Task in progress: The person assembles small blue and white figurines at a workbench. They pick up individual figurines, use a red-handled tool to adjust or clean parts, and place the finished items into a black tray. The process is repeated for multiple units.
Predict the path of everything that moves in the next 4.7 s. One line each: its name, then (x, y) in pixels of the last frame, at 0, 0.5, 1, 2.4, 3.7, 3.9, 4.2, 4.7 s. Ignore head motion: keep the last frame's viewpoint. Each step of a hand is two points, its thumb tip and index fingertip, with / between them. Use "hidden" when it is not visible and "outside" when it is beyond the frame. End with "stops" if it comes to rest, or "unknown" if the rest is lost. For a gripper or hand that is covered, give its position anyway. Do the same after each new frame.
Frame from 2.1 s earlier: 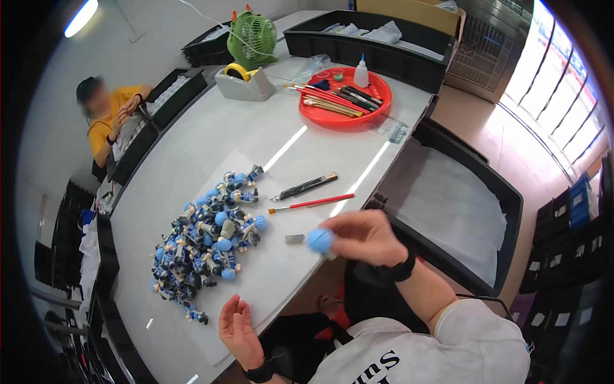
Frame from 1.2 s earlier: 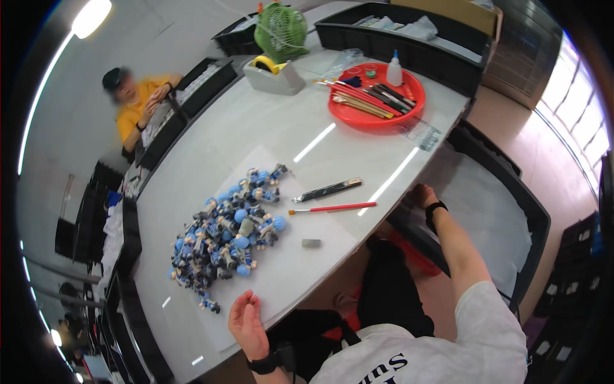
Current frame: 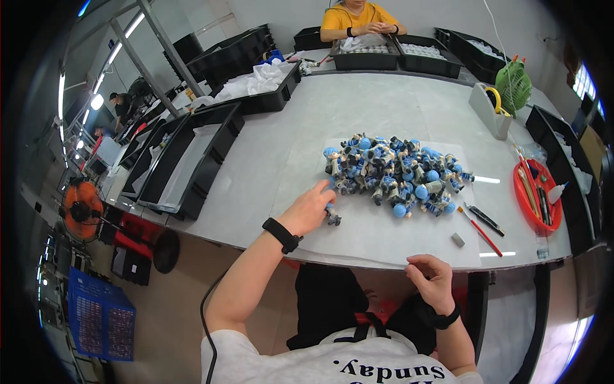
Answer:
blue-haired figurine: (330, 211) (378, 238) (390, 230) (387, 236) (395, 239) (395, 239) (394, 239) (387, 238)
red-handled brush: (481, 232) (481, 232) (481, 232) (477, 226) (414, 282) (416, 283) (422, 280) (515, 220)
left hand: (325, 210)/(333, 201) (380, 240)/(382, 224) (381, 226)/(387, 212) (378, 228)/(384, 220) (387, 233)/(391, 218) (388, 233)/(392, 219) (387, 232)/(391, 219) (377, 231)/(382, 217)
right hand: (410, 267)/(410, 261) (384, 255)/(386, 236) (390, 248)/(396, 226) (476, 232)/(475, 226) (400, 264)/(400, 253) (401, 265)/(401, 255) (409, 267)/(409, 260) (512, 220)/(512, 210)

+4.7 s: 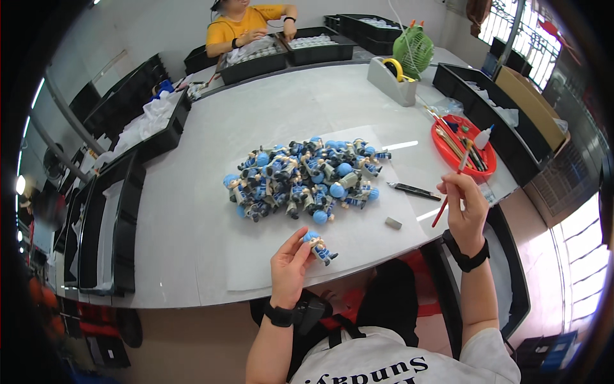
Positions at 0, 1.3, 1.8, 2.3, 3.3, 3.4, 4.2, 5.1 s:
blue-haired figurine: (319, 248) (318, 248) (320, 249) (318, 249) (323, 247) (323, 247) (428, 232) hidden
red-handled brush: (451, 188) (421, 205) stops
left hand: (306, 245)/(306, 228) (304, 244)/(309, 228) (302, 243)/(309, 229) (301, 245)/(307, 229) (305, 244)/(309, 229) (305, 244)/(309, 229) (292, 251)/(296, 239) (291, 250)/(292, 238)
right hand: (447, 188)/(445, 179) (337, 251)/(330, 235) (339, 252)/(333, 235) (337, 256)/(334, 236) (341, 250)/(334, 236) (341, 250)/(334, 236) (434, 238)/(430, 218) (439, 235)/(442, 238)

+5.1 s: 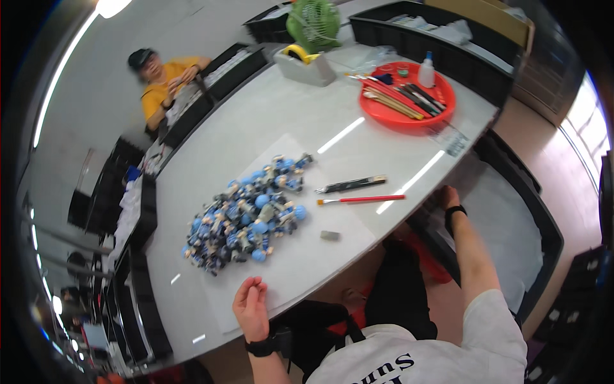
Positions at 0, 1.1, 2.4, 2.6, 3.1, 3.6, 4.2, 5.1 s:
left hand: (253, 290)/(250, 279) (212, 241)/(207, 231) (266, 278)/(265, 262) (270, 281)/(265, 262) (269, 280)/(264, 261) (268, 281)/(267, 263) (279, 282)/(269, 260) (280, 284)/(271, 262)
right hand: (435, 194)/(440, 196) (308, 282)/(303, 275) (283, 287)/(278, 277) (282, 287)/(279, 276) (282, 283)/(286, 276) stops

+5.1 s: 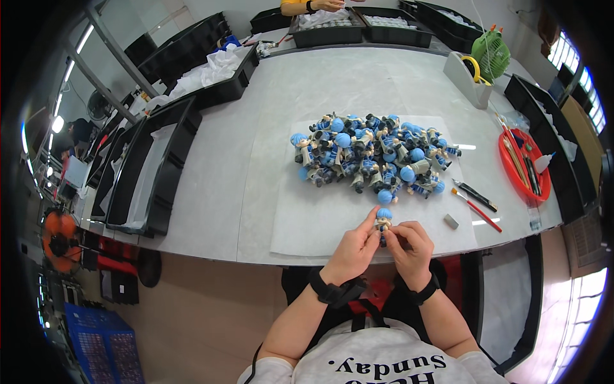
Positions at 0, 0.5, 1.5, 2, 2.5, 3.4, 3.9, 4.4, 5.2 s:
left hand: (378, 235)/(376, 208) (377, 236)/(377, 208) (379, 237)/(378, 207) (382, 239)/(381, 207) (382, 236)/(383, 208) (383, 231)/(386, 219) (382, 232)/(385, 217) (375, 224)/(379, 208) (376, 223)/(379, 206)

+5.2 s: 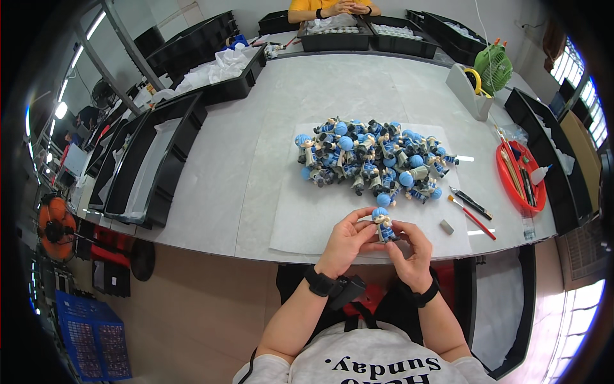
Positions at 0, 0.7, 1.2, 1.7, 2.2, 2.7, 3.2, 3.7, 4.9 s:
black craft knife: (470, 203) (470, 203) (470, 203) (470, 203) (470, 203) (466, 199) (453, 218) (421, 240) (428, 239)
right hand: (390, 243)/(395, 224) (385, 246)/(397, 221) (386, 246)/(397, 222) (388, 245)/(398, 220) (425, 246)/(431, 226) (472, 208)/(469, 195) (457, 222)/(453, 208) (409, 242)/(422, 245) (404, 237)/(422, 240)

